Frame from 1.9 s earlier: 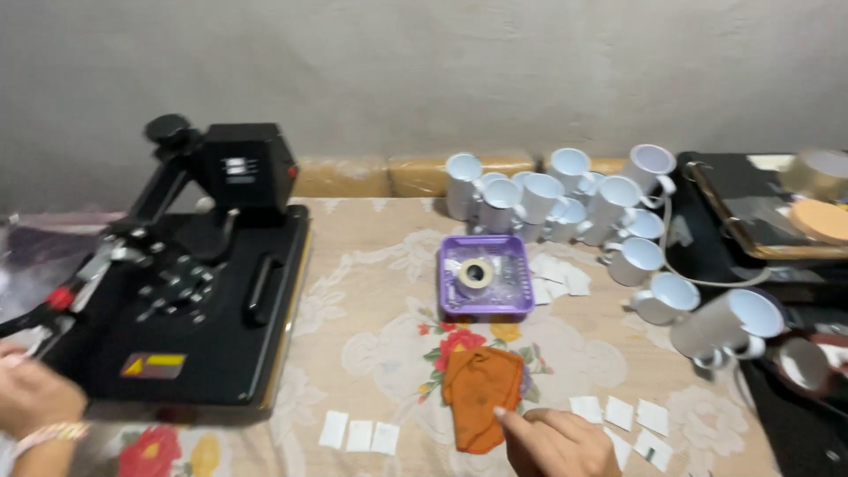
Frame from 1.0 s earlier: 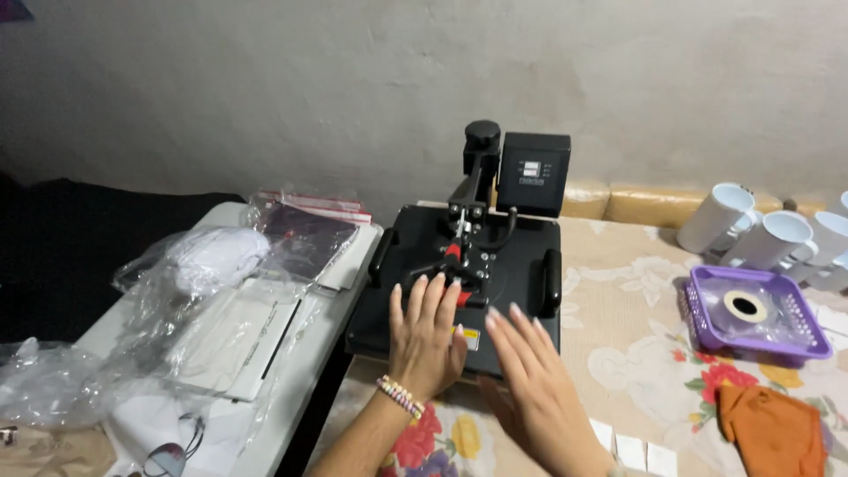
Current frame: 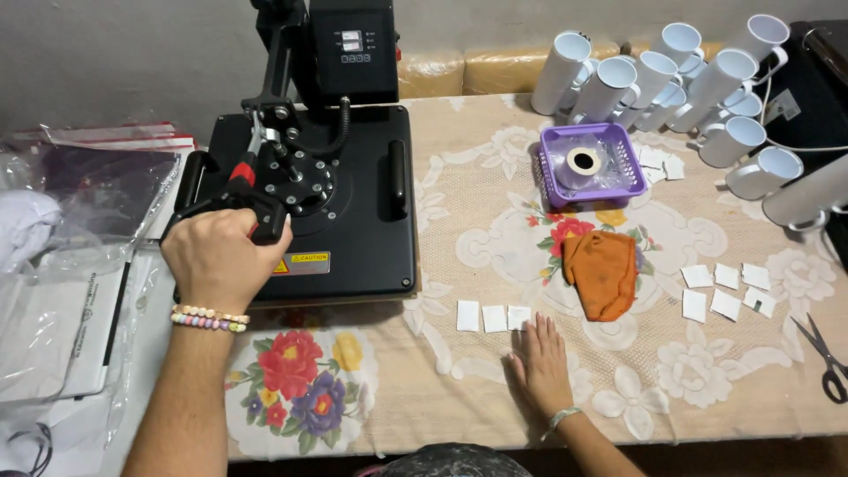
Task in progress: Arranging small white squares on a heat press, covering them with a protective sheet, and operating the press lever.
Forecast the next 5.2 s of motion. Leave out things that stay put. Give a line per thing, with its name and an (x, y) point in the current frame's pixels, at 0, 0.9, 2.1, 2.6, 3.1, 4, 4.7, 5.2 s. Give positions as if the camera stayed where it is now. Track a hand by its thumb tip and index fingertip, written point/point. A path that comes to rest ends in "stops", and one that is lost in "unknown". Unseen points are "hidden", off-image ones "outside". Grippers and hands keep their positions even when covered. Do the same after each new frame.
black heat press lever with red collar: (233, 203) (236, 202) (222, 203) (225, 201) (233, 200) (240, 200) (250, 201) (257, 197)
left hand: (287, 217)/(247, 252) (293, 223)/(255, 248) (269, 220)/(247, 242) (266, 222)/(251, 242) (277, 233)/(256, 242) (275, 238)/(264, 244) (284, 236)/(276, 242) (308, 240)/(290, 240)
right hand: (511, 355)/(527, 321) (499, 323)/(519, 305) (513, 319)/(541, 301) (462, 256)/(489, 230) (397, 175)/(422, 168) (398, 171)/(412, 170) stops

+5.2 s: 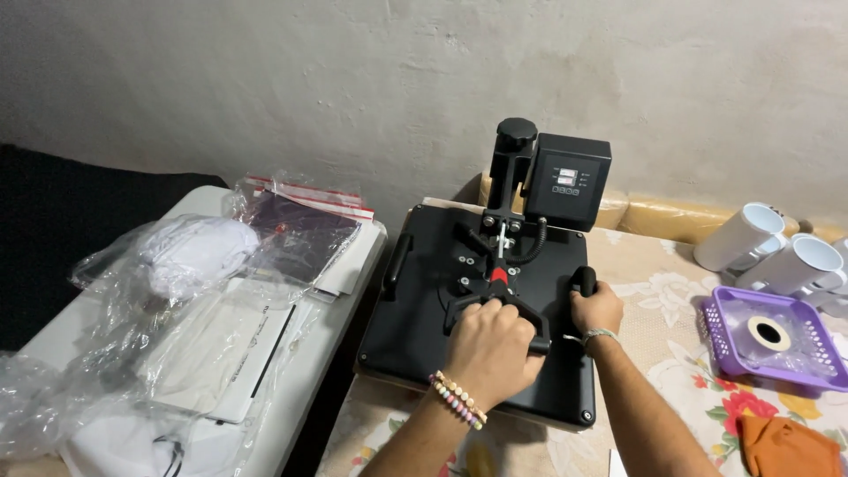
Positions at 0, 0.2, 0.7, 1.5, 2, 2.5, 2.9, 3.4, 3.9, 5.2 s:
left hand: (540, 352)/(520, 345) (535, 351)/(516, 340) (530, 345)/(515, 344) (528, 345)/(513, 341) (533, 344)/(512, 343) (541, 338)/(509, 343) (544, 335)/(510, 345) (530, 341)/(515, 343) stops
right hand: (574, 292)/(586, 290) (574, 292)/(585, 292) (573, 292)/(584, 292) (574, 291)/(585, 291) (574, 291)/(584, 290) (572, 291)/(582, 291) (572, 290)/(584, 289) (574, 291)/(586, 291) (575, 291)/(586, 290) (578, 290)/(595, 275)

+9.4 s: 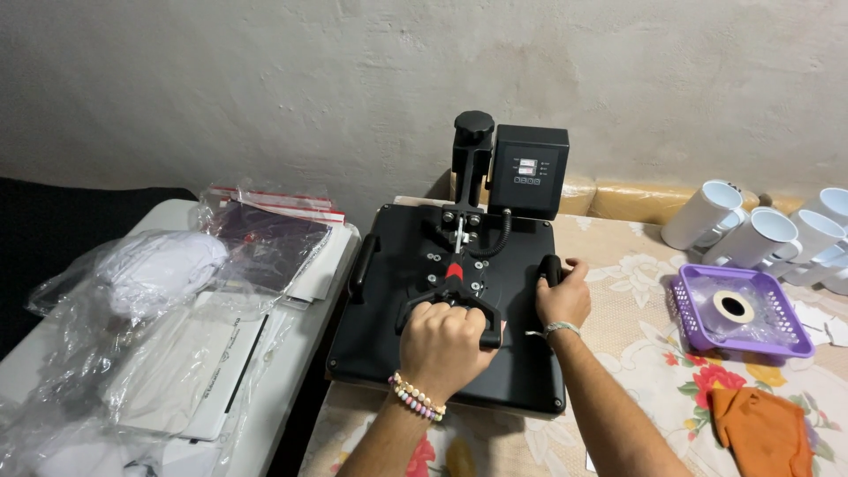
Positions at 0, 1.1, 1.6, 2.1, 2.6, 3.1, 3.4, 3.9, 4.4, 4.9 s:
right hand: (543, 278)/(568, 264) (543, 280)/(556, 267) (543, 280)/(558, 267) (545, 279)/(565, 259) (544, 280)/(562, 264) (544, 281)/(552, 268) (543, 283)/(547, 270) (542, 281)/(545, 277) stops

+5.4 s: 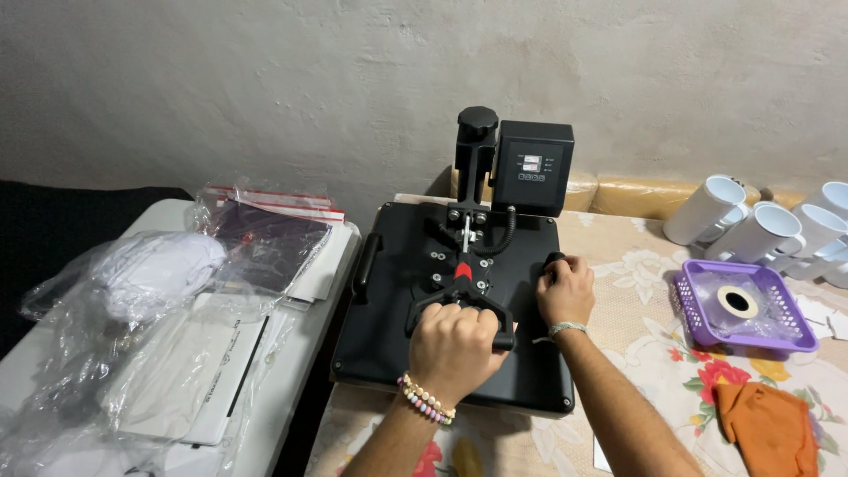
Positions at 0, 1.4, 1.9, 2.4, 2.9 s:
right hand: (546, 277)/(548, 273) (548, 275)/(560, 258) stops

